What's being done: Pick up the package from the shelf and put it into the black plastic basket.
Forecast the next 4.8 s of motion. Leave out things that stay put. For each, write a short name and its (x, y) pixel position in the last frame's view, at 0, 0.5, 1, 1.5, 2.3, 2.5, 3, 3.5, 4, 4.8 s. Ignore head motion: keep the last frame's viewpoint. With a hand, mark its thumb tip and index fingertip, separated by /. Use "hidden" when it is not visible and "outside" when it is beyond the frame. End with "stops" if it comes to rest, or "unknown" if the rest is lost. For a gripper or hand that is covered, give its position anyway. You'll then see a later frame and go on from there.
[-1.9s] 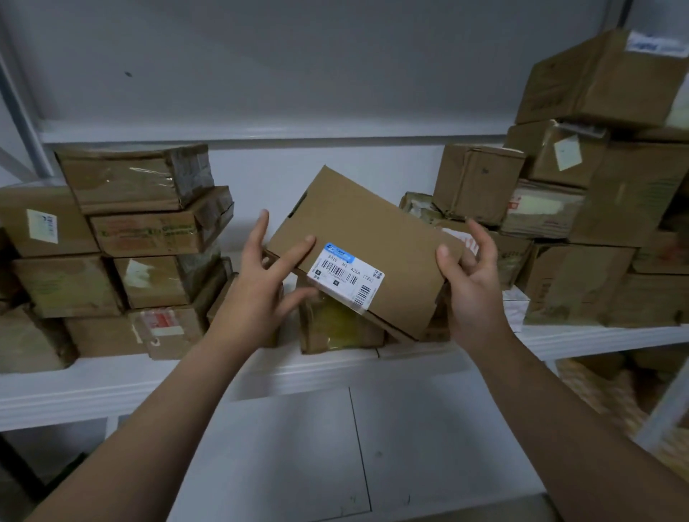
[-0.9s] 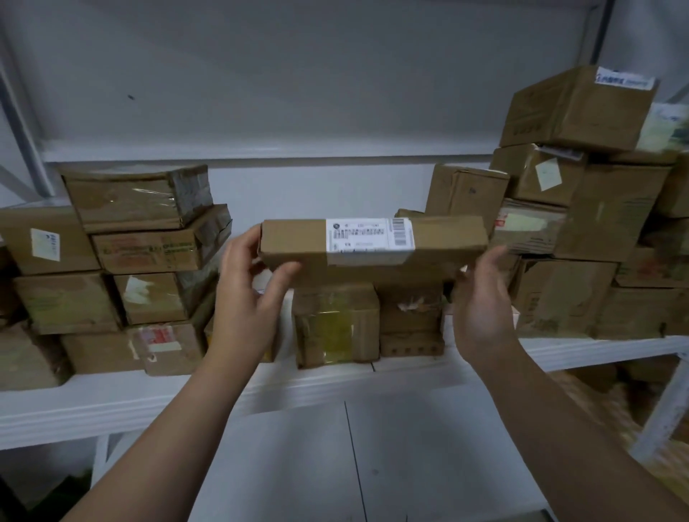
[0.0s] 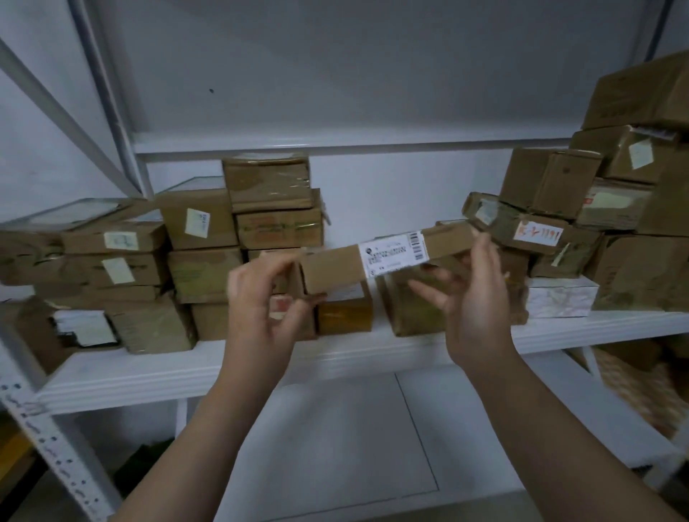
flat cardboard box with blue and white barcode label: (388, 257) (243, 247) (72, 180) (119, 213) (143, 222) stops
large taped cardboard box with 032 label: (412, 305) (412, 305) (412, 305) (412, 305) (412, 305) (428, 279) (427, 263) (433, 274) (443, 286) (390, 320)
left hand: (315, 297)/(307, 249) (133, 327)/(139, 288) (35, 233)/(31, 197) (102, 239)/(93, 199) (375, 311)/(373, 290) (424, 298)/(416, 267) (429, 310)/(426, 308) (430, 332)/(410, 308) (440, 334)/(386, 302) (355, 317)/(312, 284)
right hand: (472, 235)/(460, 220) (290, 235)/(324, 218) (120, 210)/(136, 174) (161, 255)/(168, 233) (438, 300)/(438, 290) (472, 299)/(468, 288) (463, 291)/(468, 293) (463, 329)/(472, 304) (456, 344)/(474, 307) (433, 332)/(483, 282)

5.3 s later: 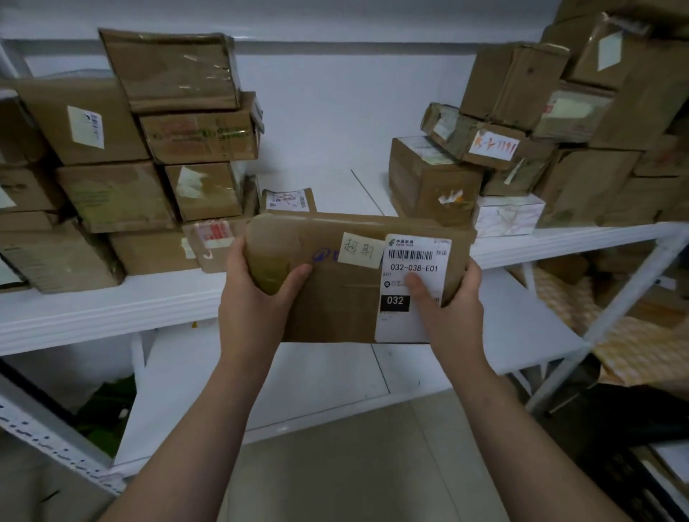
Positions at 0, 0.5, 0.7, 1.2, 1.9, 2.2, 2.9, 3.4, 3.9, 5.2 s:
large taped cardboard box with 032 label: (358, 278) (437, 328) (548, 363) outside outside outside outside outside outside hidden
left hand: (305, 264)/(246, 228) (401, 310)/(343, 261) (516, 357)/(456, 303) outside outside outside outside outside outside (567, 219)/(570, 184)
right hand: (409, 276)/(445, 254) (506, 336)/(548, 325) (631, 383)/(675, 386) outside outside outside outside outside outside (636, 206)/(629, 181)

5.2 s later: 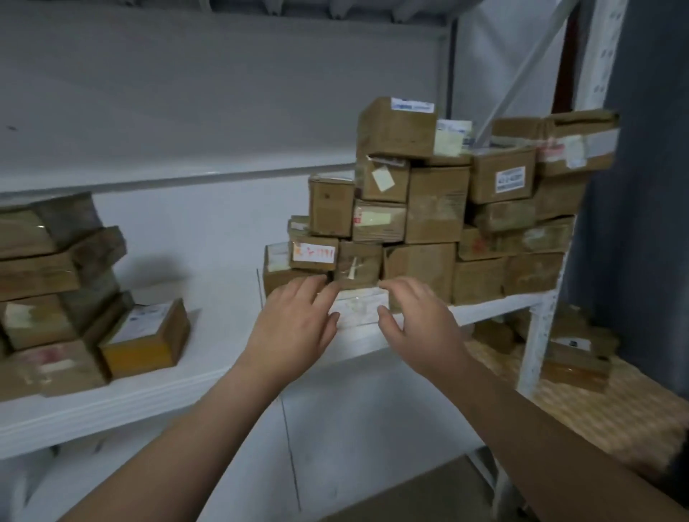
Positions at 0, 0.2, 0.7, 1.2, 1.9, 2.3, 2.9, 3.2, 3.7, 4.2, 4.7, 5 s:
small cardboard box with white shipping label: (332, 205) (332, 205) (331, 205) (314, 167) (192, 219) (137, 293) (132, 301) stops
long narrow cardboard box marked 220 and 2-1-3: (312, 244) (312, 244) (312, 244) (312, 244) (312, 244) (312, 244) (312, 244) (312, 244) (307, 240) (310, 239) (278, 224) (260, 224)
left hand: (329, 321)/(329, 291) (302, 266)/(301, 239) (329, 200)/(327, 173) (307, 210)/(308, 197) (186, 263)/(193, 241) (106, 298)/(106, 279) (92, 328)/(88, 308) (121, 317)/(126, 307) (274, 292)/(276, 260) (297, 273)/(301, 242) (269, 279)/(245, 246) (227, 276)/(209, 244)
right hand: (381, 305)/(380, 283) (343, 267)/(344, 245) (350, 201)/(359, 178) (329, 189)/(336, 176) (209, 249)/(207, 218) (142, 300)/(142, 275) (119, 304)/(138, 270) (158, 297)/(161, 278) (303, 274)/(302, 258) (333, 251)/(340, 245) (274, 263)/(301, 234) (273, 231)/(315, 206)

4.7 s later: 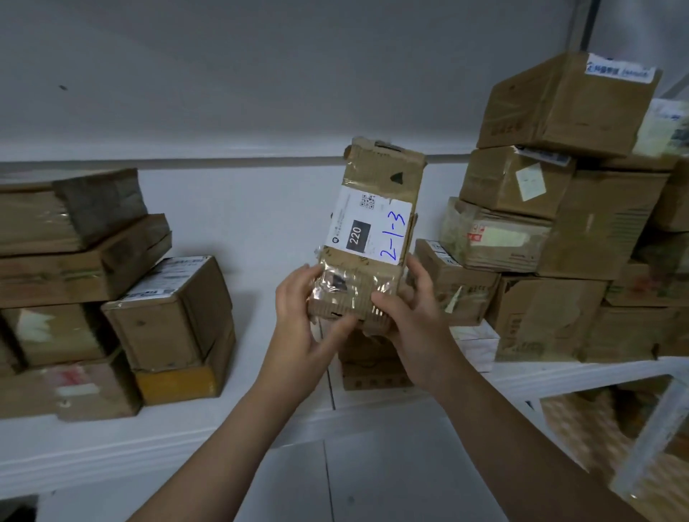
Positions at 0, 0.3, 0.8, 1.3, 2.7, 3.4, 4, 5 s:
long narrow cardboard box marked 220 and 2-1-3: (368, 234) (347, 232) (348, 257) (299, 248) (252, 350) (250, 360) stops
cardboard box with long 502-602-12-812 label: (368, 347) (368, 347) (368, 347) (368, 347) (368, 347) (371, 287) (371, 278) (369, 318)
left hand: (362, 321)/(332, 268) (299, 306)/(282, 260) (274, 300)/(275, 265) (224, 313)/(206, 276) (258, 383)/(258, 370) (367, 324)/(353, 292) (362, 355)/(332, 313) (329, 383)/(316, 343)
right hand: (369, 296)/(399, 251) (379, 253)/(434, 216) (402, 252)/(425, 221) (296, 280)/(341, 234) (306, 367)/(304, 354) (401, 319)/(398, 295) (405, 340)/(418, 297) (430, 384)/(420, 347)

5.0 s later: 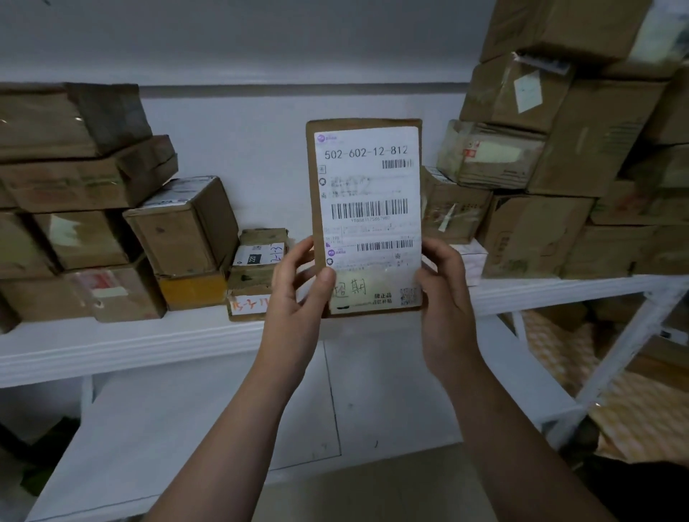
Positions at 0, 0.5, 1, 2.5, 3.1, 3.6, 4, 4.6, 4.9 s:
cardboard box with long 502-602-12-812 label: (366, 217) (498, 394) outside outside outside stops
left hand: (330, 265)/(318, 233) (412, 386)/(419, 342) outside outside outside outside outside (618, 279)/(604, 251) (494, 170)/(497, 128)
right hand: (418, 270)/(411, 242) (517, 397)/(545, 356) outside outside outside outside outside outside/(688, 252) (572, 161)/(577, 128)

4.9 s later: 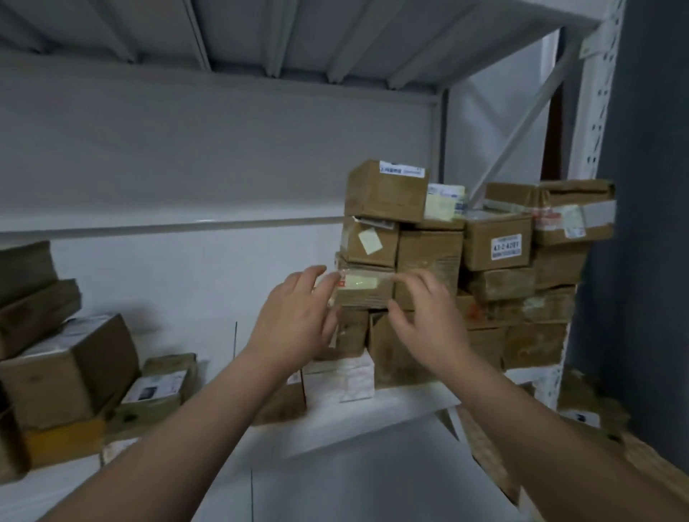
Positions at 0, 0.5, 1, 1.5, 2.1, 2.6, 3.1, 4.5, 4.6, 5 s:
cardboard box marked 2-1-5 with yellow note: (386, 190) (393, 194) (381, 179) (379, 193) (393, 224) (419, 273) (490, 491) outside outside outside
left hand: (333, 308)/(333, 277) (391, 195)/(379, 149) (377, 186)/(368, 176) (362, 175)/(339, 157) (350, 196)/(349, 187) (374, 252)/(377, 260) (457, 477)/(450, 463) outside outside outside
right hand: (389, 299)/(391, 274) (410, 172)/(424, 162) (415, 171)/(415, 175) (402, 209)/(412, 178) (436, 195)/(437, 208) (465, 247)/(463, 259) (534, 477)/(533, 492) outside outside outside

